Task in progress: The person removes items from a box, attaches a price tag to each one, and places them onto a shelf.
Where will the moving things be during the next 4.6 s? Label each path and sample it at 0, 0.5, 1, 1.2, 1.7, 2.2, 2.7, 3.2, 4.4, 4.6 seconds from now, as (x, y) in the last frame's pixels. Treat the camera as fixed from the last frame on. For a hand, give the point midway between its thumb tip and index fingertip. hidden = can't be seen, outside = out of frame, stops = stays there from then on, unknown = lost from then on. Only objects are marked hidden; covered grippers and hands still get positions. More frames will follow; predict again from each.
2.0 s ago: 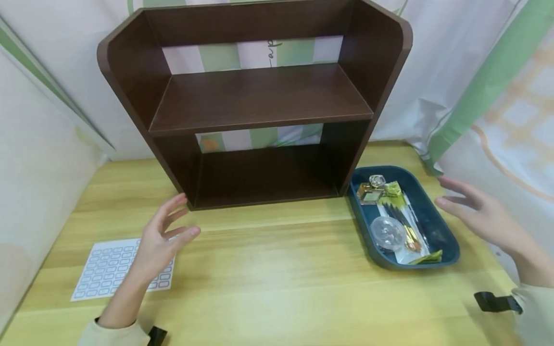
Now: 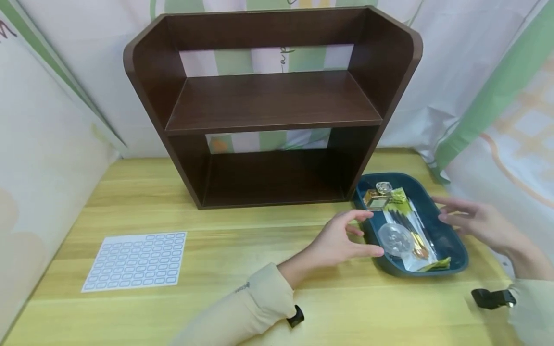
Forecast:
clear round lidded jar of small beads: (395, 239) (395, 239) (395, 239) (395, 239) (397, 239) (398, 239) (400, 241) (402, 242) (403, 232) (399, 229)
left hand: (389, 231) (406, 231) (414, 232) (416, 235) (415, 239) (411, 240) (412, 244) (413, 246) (418, 231) (414, 229)

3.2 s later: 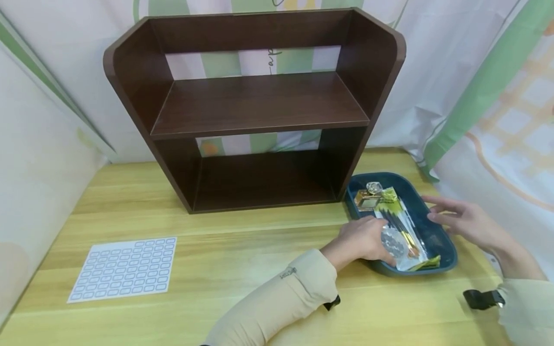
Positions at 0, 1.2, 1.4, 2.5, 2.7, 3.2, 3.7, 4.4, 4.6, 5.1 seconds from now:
clear round lidded jar of small beads: (393, 241) (393, 232) (389, 228) (287, 237) (271, 241) (253, 252) stops
left hand: (404, 244) (408, 230) (403, 228) (303, 234) (288, 238) (269, 251) (265, 251) (250, 244) (221, 240) (159, 242)
right hand: (438, 207) (438, 207) (439, 207) (438, 207) (437, 207) (438, 207) (437, 207) (432, 205) (411, 197) (338, 196)

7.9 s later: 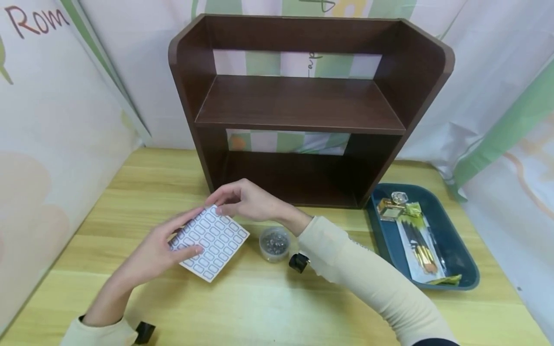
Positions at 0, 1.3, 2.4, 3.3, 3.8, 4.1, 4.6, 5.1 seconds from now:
white sheet of blue-bordered price labels: (208, 242) (207, 238) (207, 236) (196, 236) (171, 235) (161, 234) (152, 236) (154, 239)
small white price sticker: hidden hidden (219, 213) (230, 218) (250, 223) (261, 223) (270, 227) (273, 230)
left hand: (214, 228) (220, 224) (218, 223) (203, 220) (177, 219) (162, 220) (155, 223) (164, 228)
right hand: (223, 209) (228, 210) (230, 212) (242, 216) (263, 221) (275, 223) (283, 225) (287, 230)

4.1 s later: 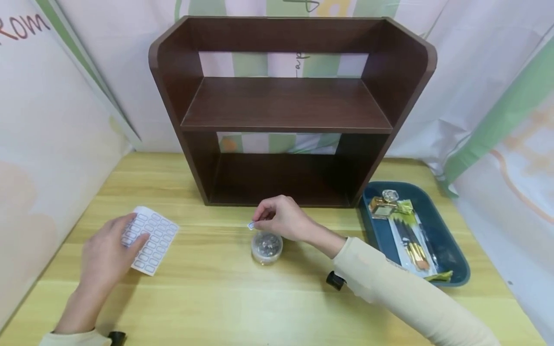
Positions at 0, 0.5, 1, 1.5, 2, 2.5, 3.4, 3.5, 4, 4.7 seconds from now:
white sheet of blue-bordered price labels: (149, 240) (140, 243) (142, 246) (146, 250) (140, 250) stops
small white price sticker: (252, 226) (261, 229) (264, 233) (267, 239) stops
left hand: (151, 226) (144, 229) (153, 234) (157, 237) (194, 226) (240, 232) (275, 245) stops
right hand: (265, 225) (275, 227) (278, 232) (284, 239) (283, 241) (283, 238) (290, 224) (295, 216) (363, 154) (458, 67)

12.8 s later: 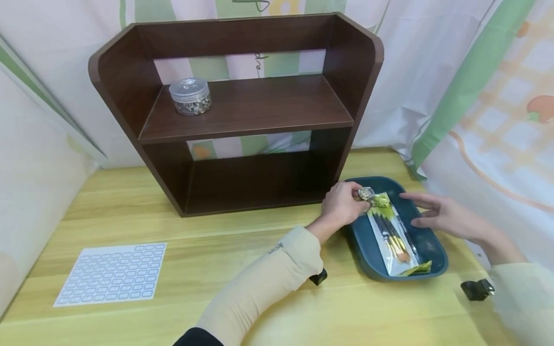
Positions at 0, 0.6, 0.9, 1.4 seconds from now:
amber perfume bottle with crystal cap: (363, 199) (362, 200) (364, 202) (374, 206)
left hand: (378, 197) (377, 196) (379, 197) (392, 200)

